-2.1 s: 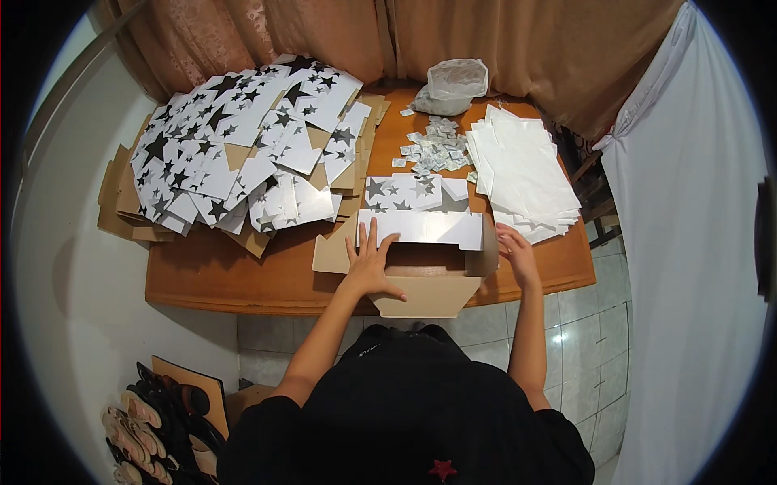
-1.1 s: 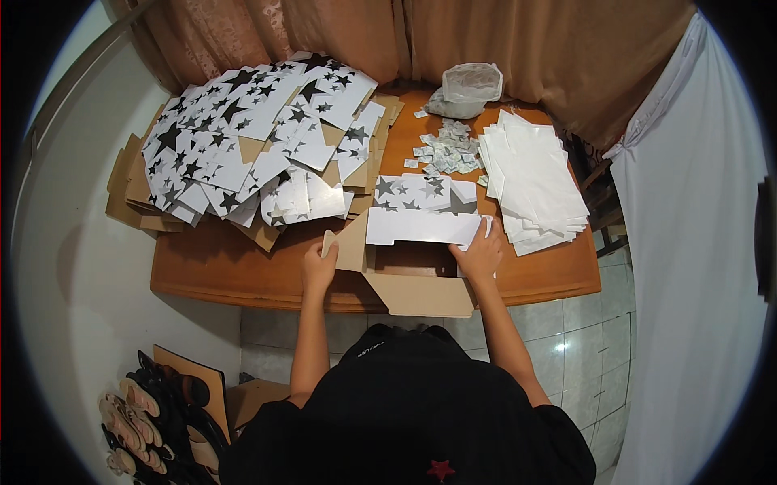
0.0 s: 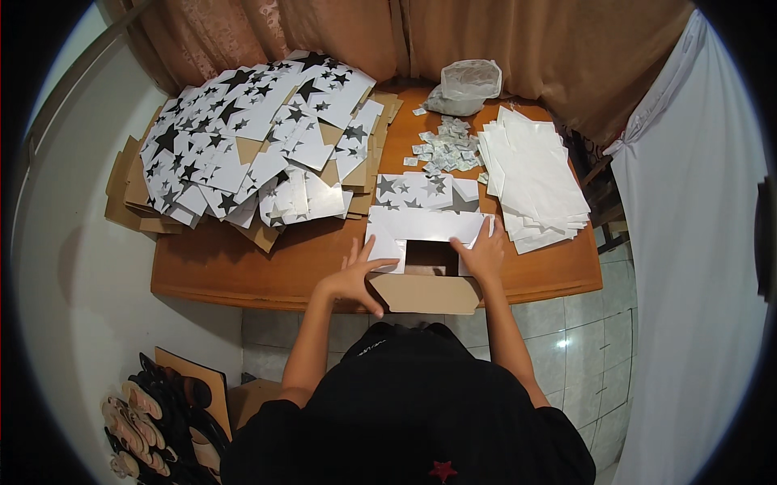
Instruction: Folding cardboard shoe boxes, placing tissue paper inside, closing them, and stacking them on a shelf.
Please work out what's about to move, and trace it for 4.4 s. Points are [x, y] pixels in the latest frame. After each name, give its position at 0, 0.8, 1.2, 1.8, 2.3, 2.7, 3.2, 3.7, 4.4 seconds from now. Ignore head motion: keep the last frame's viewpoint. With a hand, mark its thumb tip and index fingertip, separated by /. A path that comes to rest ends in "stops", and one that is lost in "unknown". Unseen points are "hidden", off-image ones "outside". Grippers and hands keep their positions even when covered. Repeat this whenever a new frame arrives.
star-patterned cardboard shoe box: [427, 246] [432, 240] [434, 240] [441, 217] [383, 221] [411, 227] [436, 215] [445, 203] [437, 192]
left hand: [384, 316]/[395, 264] [396, 244]/[374, 218] [393, 240]/[363, 223] [393, 244]/[359, 201] [449, 268]/[461, 244] [470, 283]/[479, 268] [392, 243]/[363, 218] [395, 235]/[364, 206] [517, 232]/[517, 209]
right hand: [457, 239]/[489, 218] [462, 247]/[483, 219] [466, 240]/[491, 216] [498, 220]/[523, 214] [490, 211]/[472, 215] [476, 232]/[469, 238] [493, 240]/[486, 230] [489, 234]/[484, 225] [533, 220]/[538, 217]

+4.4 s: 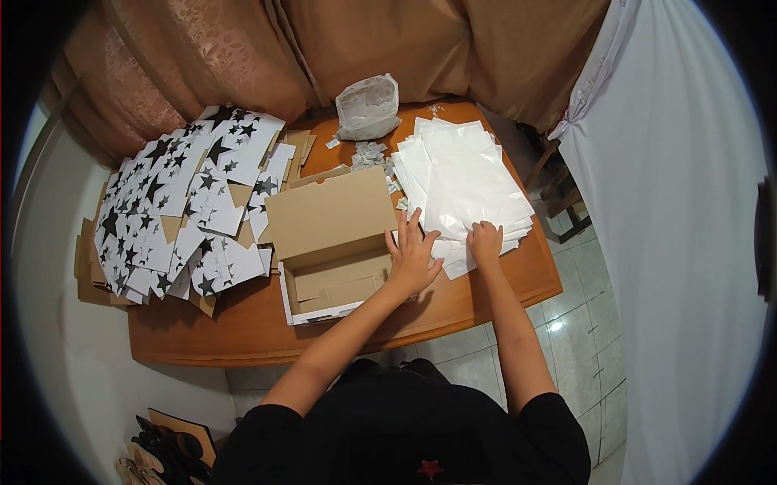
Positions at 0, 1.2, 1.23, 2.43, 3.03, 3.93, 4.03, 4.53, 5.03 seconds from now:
white tissue paper sheet: [469, 182] [376, 260] [372, 256] [348, 273] [341, 278] [353, 279] [353, 278] [342, 271] [330, 282]
small silica gel packet: hidden hidden hidden hidden hidden [406, 202] [405, 203] [389, 218] [353, 278]
left hand: [440, 261]/[437, 236] [354, 246]/[347, 235] [349, 246]/[344, 236] [341, 279]/[342, 263] [351, 286]/[349, 270] [351, 257]/[357, 244] [348, 254]/[357, 245] [326, 240]/[328, 228] [337, 236]/[339, 229]
right hand: [471, 234]/[476, 229] [344, 329]/[347, 326] [343, 332]/[345, 327] [360, 268]/[363, 253] [364, 247]/[370, 243] [411, 204]/[411, 205] [410, 203]/[411, 204] [393, 217]/[392, 211] [358, 277]/[356, 272]

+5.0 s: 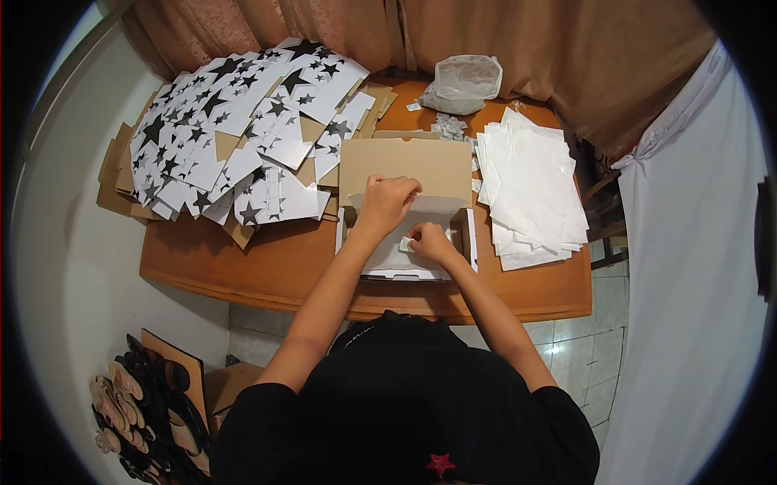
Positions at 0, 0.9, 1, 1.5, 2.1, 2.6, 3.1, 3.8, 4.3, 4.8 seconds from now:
star-patterned cardboard shoe box: [407, 212] [407, 212] [407, 212] [407, 212] [412, 233] [406, 257] [406, 250] [419, 227] [425, 220] [426, 217]
white tissue paper sheet: [395, 242] [406, 246] [410, 243] [411, 247] [411, 247] hidden hidden hidden hidden hidden
left hand: [410, 198]/[415, 191] [419, 264]/[406, 256] [420, 262]/[404, 254] [401, 241]/[395, 227] [316, 199]/[335, 186] [352, 280]/[331, 257] [360, 252]/[353, 241] [398, 275]/[394, 253] [414, 269]/[407, 243] [399, 269]/[406, 250]
right hand: [411, 244]/[409, 239] [440, 241]/[440, 238] [430, 248]/[434, 247] [433, 218]/[441, 208] [510, 202]/[486, 194] [485, 278]/[480, 243] [434, 285]/[456, 255] [436, 256]/[451, 229] [443, 247]/[457, 221] [444, 251]/[452, 226]

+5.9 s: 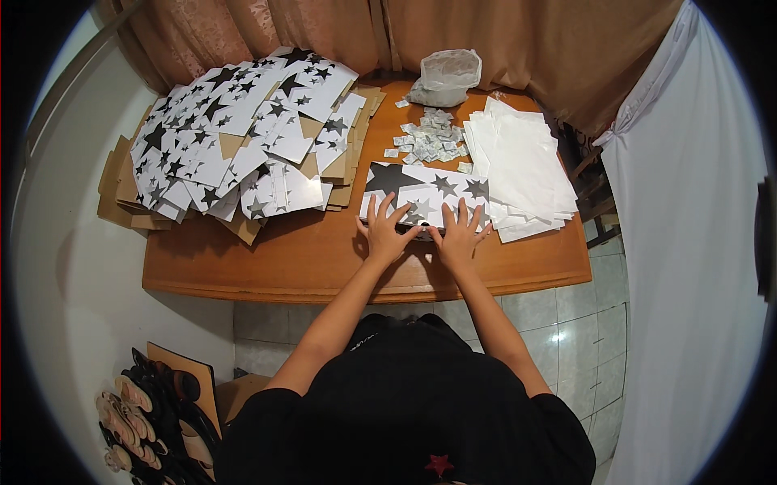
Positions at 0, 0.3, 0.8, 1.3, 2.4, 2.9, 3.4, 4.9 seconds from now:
star-patterned cardboard shoe box: [426, 199] [427, 199] [426, 199] [424, 199] [396, 251] outside outside hidden
left hand: [422, 231]/[409, 209] [422, 230]/[410, 210] [420, 232]/[410, 209] [421, 228]/[411, 208] [404, 297]/[371, 278] outside outside unknown
right hand: [429, 228]/[447, 206] [429, 227]/[447, 206] [428, 229]/[444, 208] [426, 226]/[445, 207] [446, 279]/[438, 252] outside/[280, 457] outside unknown

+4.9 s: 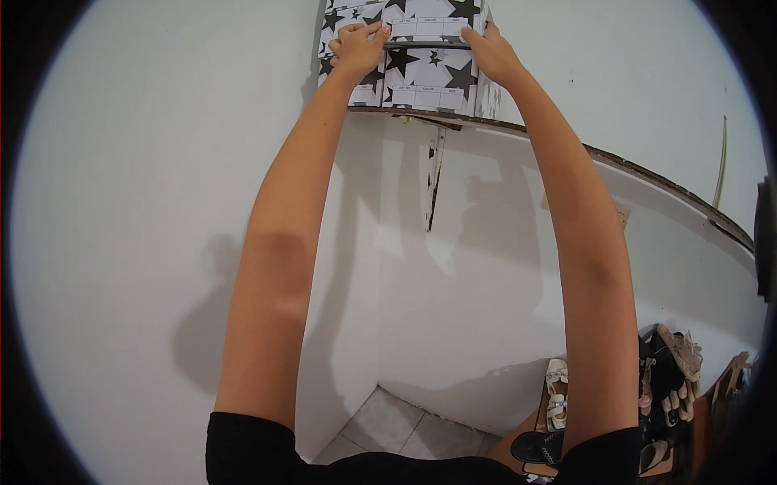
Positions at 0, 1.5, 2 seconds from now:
star-patterned cardboard shoe box: [433, 21] [735, 168] hidden
left hand: [391, 33]/[383, 30] [715, 294]/[717, 276] unknown
right hand: [463, 29]/[481, 29] [664, 355]/[671, 325] unknown

